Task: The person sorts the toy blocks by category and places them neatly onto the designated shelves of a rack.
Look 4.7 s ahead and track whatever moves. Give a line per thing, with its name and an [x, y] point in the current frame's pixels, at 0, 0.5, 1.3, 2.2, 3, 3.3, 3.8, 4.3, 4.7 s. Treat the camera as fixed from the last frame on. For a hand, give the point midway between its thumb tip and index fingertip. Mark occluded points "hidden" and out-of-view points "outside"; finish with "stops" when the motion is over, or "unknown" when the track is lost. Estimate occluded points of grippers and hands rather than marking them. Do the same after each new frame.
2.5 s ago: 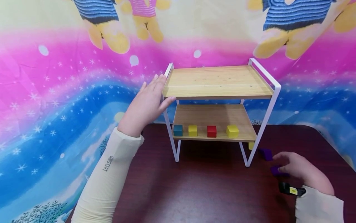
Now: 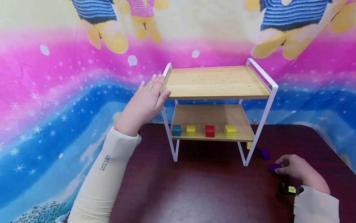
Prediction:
purple triangular block: [274, 167] [274, 167] [276, 165] [277, 160] [279, 157] [280, 156] [277, 154] [275, 153] [273, 153]
right hand: [279, 169] [278, 168] [280, 166] [281, 160] [283, 158] [283, 157] [281, 157] [278, 156] [276, 156]

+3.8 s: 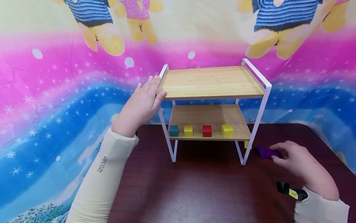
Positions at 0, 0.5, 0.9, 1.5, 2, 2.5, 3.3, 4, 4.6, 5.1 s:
purple triangular block: [272, 153] [270, 152] [267, 151] [265, 152] [261, 151] [259, 150] [256, 146] [254, 140] [246, 138] [243, 136]
right hand: [276, 156] [273, 155] [270, 155] [267, 155] [264, 155] [261, 153] [259, 148] [258, 142] [251, 140] [249, 139]

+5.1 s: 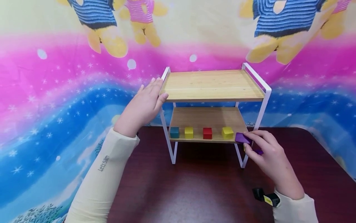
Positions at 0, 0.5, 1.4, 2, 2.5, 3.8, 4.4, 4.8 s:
purple triangular block: [243, 138] [239, 133] [231, 124] [228, 120] [224, 118] [214, 108] [209, 100] [204, 97]
right hand: [248, 142] [244, 137] [236, 126] [232, 123] [229, 120] [217, 109] [212, 101] [207, 98]

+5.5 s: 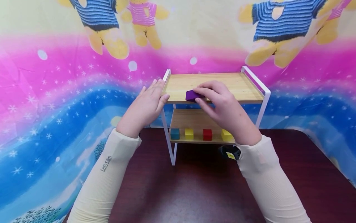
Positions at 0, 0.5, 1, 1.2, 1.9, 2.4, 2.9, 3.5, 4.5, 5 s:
purple triangular block: [194, 95] [188, 93] [184, 91] [181, 92] [176, 93] [175, 94] [175, 94] [178, 93] stops
right hand: [197, 97] [190, 94] [184, 91] [182, 91] [176, 92] [175, 93] [176, 92] [179, 92] [195, 103] [203, 113]

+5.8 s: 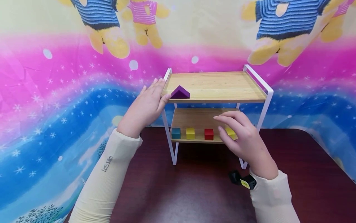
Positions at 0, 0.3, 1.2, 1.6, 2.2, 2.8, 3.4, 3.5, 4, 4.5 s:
right hand: [217, 125] [225, 129] [248, 129] [260, 128] [269, 129] [266, 134] [266, 140] [266, 141] [265, 145] [262, 151]

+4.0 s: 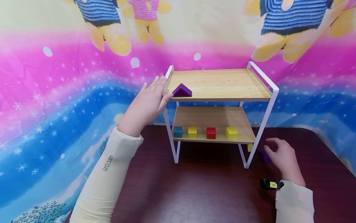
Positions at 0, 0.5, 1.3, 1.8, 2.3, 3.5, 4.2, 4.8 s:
purple block: [265, 156] [265, 156] [264, 152] [263, 153] [263, 152] [264, 151] [264, 150] [266, 148]
right hand: [269, 144] [266, 150] [264, 153] [263, 154] [263, 154] [265, 153] [266, 151] [267, 148]

